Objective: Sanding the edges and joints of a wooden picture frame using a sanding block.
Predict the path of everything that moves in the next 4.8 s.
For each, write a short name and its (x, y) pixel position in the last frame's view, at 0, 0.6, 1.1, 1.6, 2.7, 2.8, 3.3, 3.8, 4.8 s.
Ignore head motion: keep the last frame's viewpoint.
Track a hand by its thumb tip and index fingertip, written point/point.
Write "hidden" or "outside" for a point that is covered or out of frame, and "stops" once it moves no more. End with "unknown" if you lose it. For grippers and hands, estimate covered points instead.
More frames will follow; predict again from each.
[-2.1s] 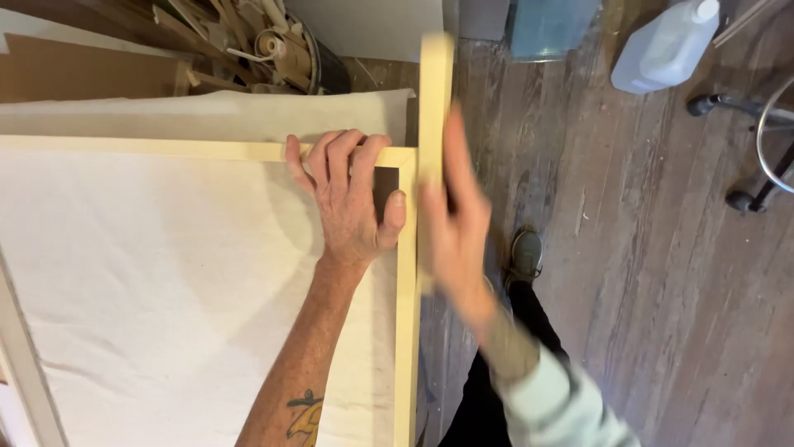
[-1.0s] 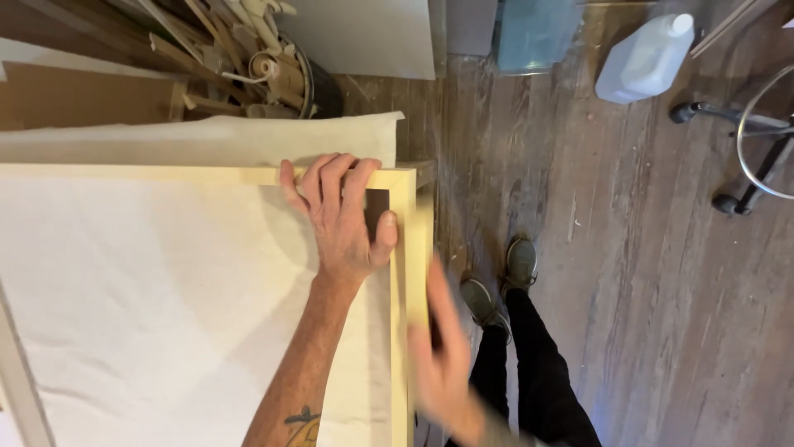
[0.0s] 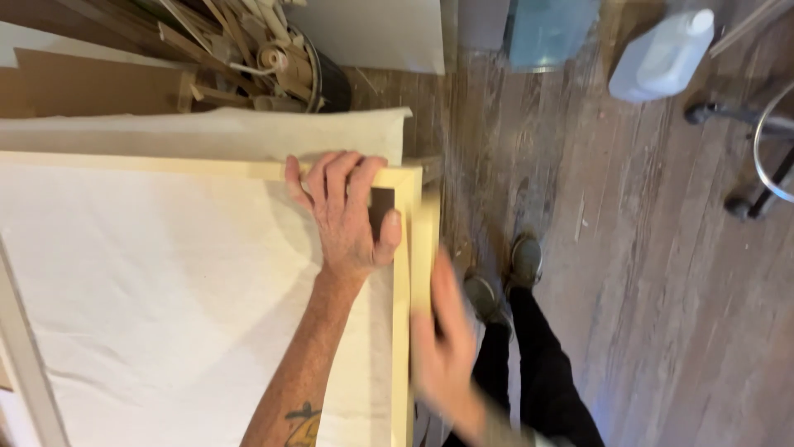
long yellow sanding block: (424, 296) (429, 160) (426, 200) (423, 290) (426, 232) (431, 173) (425, 234) (421, 314) (423, 360)
right hand: (419, 303)/(436, 253) (424, 193)/(447, 137) (420, 215)/(445, 159) (421, 304)/(444, 250) (426, 242)/(447, 190) (425, 207)/(451, 151) (421, 248)/(443, 199) (420, 327)/(438, 278) (416, 379)/(436, 328)

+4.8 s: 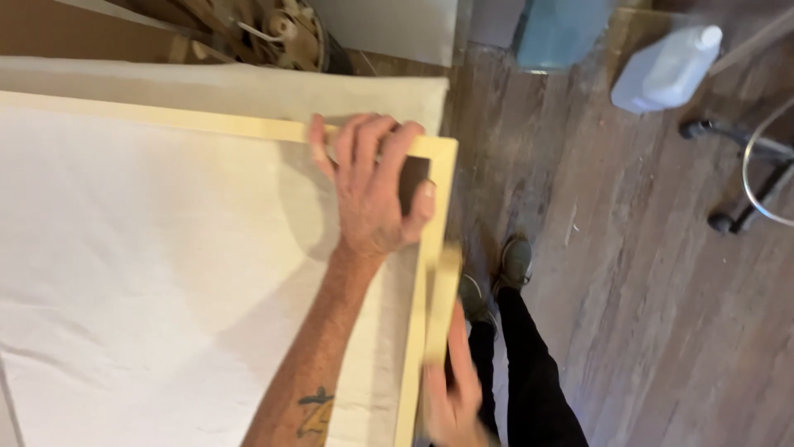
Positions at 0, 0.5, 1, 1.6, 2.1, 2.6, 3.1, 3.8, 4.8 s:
long yellow sanding block: (439, 338) (438, 327) (442, 310) (455, 190) (459, 353) (441, 271) (449, 261) (463, 239) (471, 169)
left hand: (432, 181)/(416, 132) (428, 158)/(412, 106) (435, 163)/(417, 109) (433, 169)/(409, 110) (388, 266)/(380, 217) (407, 282)/(406, 231) (417, 270)/(415, 221) (424, 263)/(424, 213) (426, 249)/(423, 195)
right hand: (430, 356)/(453, 306) (434, 347)/(451, 300) (435, 331)/(455, 276) (450, 213)/(480, 158) (459, 359)/(478, 315) (434, 284)/(464, 236) (441, 277)/(468, 226) (460, 258)/(485, 206) (469, 177)/(501, 123)

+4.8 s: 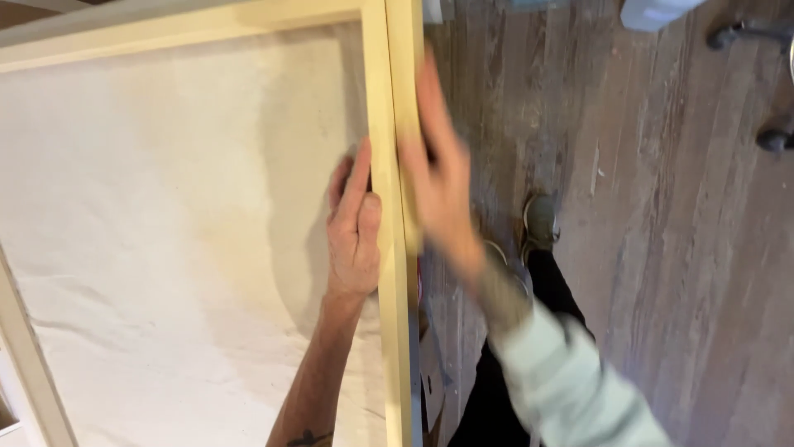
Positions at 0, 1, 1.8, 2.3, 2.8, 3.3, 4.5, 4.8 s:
long yellow sanding block: (407, 118) (395, 92) (397, 388) (395, 392) (397, 400) (399, 387) (438, 393) (393, 403)
left hand: (371, 199)/(367, 150) (361, 188)/(360, 138) (356, 184)/(351, 131) (349, 187)/(347, 135) (352, 194)/(350, 140) (353, 187)/(350, 131) (339, 235)/(335, 175) (353, 385)/(347, 331)
right hand: (406, 126)/(428, 67) (394, 118)/(415, 64) (397, 380)/(403, 328) (396, 382)/(400, 331) (398, 390)/(404, 345) (403, 402)/(409, 360) (434, 415)/(446, 368) (393, 422)/(405, 375)

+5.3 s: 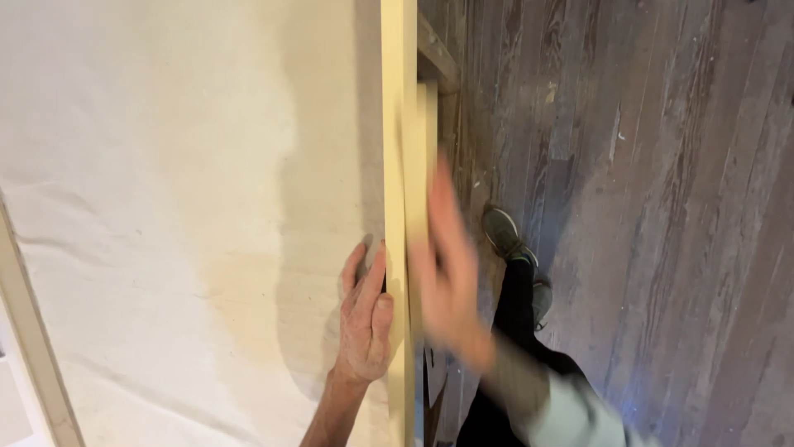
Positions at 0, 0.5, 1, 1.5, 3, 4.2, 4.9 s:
long yellow sanding block: (421, 211) (424, 190) (419, 142) (416, 120) (409, 214) (414, 440) outside
left hand: (385, 303)/(379, 250) (383, 295)/(384, 246) (383, 288)/(385, 241) (380, 273)/(382, 225) (365, 255)/(366, 206) (373, 417)/(370, 362) (384, 425)/(376, 372)
right hand: (416, 231)/(434, 170) (421, 215)/(442, 157) (417, 161)/(435, 106) (417, 139)/(434, 86) (407, 234)/(420, 192) outside/(422, 420) outside/(418, 445)

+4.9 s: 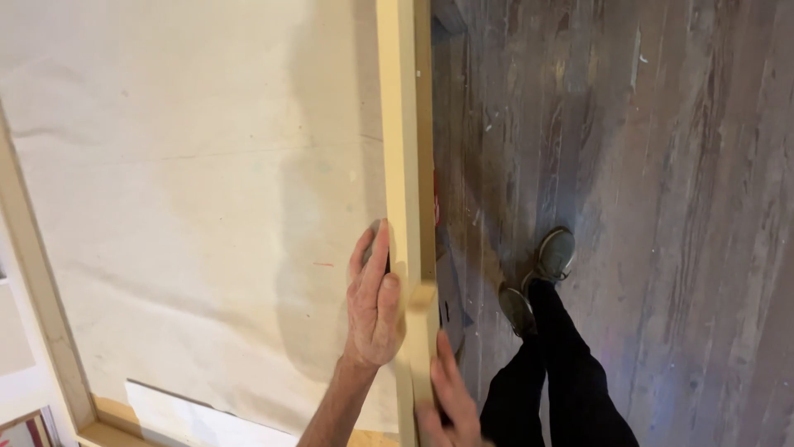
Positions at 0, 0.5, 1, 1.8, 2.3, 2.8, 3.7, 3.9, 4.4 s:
long yellow sanding block: (424, 370) (428, 307) (426, 224) (430, 153) (429, 231) (423, 258) (426, 360) (420, 230) (415, 274)
right hand: (425, 367)/(427, 319) (425, 333)/(428, 279) (431, 248)/(437, 195) (433, 181)/(443, 126) (431, 251)/(441, 204) (426, 279)/(436, 232) (432, 375)/(430, 336) (425, 251)/(438, 205) (428, 297)/(431, 254)

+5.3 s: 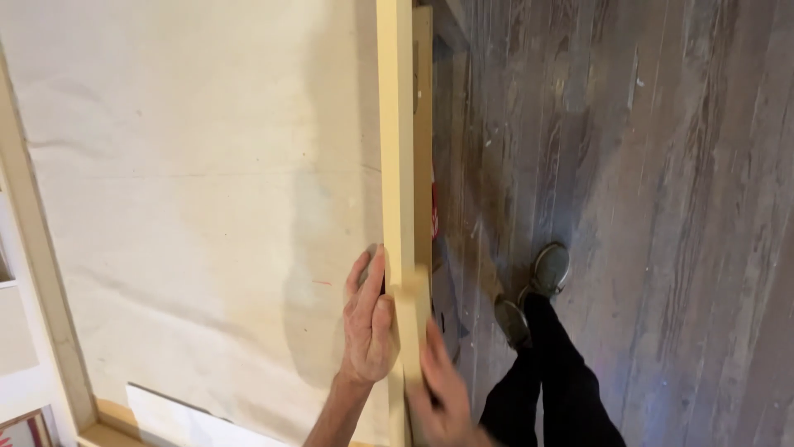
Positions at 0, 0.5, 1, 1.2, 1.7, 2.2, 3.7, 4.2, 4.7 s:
long yellow sanding block: (414, 356) (526, 139) (559, 383) (574, 387) (544, 426) (429, 382) (417, 408) (413, 426) (413, 413)
left hand: (381, 301)/(379, 253) (388, 295)/(377, 239) (408, 294)/(402, 203) (410, 363)/(397, 276) outside/(428, 410) (396, 443)/(387, 401) outside/(387, 401) stops
right hand: (415, 377)/(421, 332) (522, 155)/(549, 99) (561, 382)/(565, 341) (575, 389)/(586, 348) (546, 432)/(548, 381) (429, 397)/(439, 353) (419, 419)/(427, 385) (419, 437)/(420, 406) (419, 425)/(424, 393)

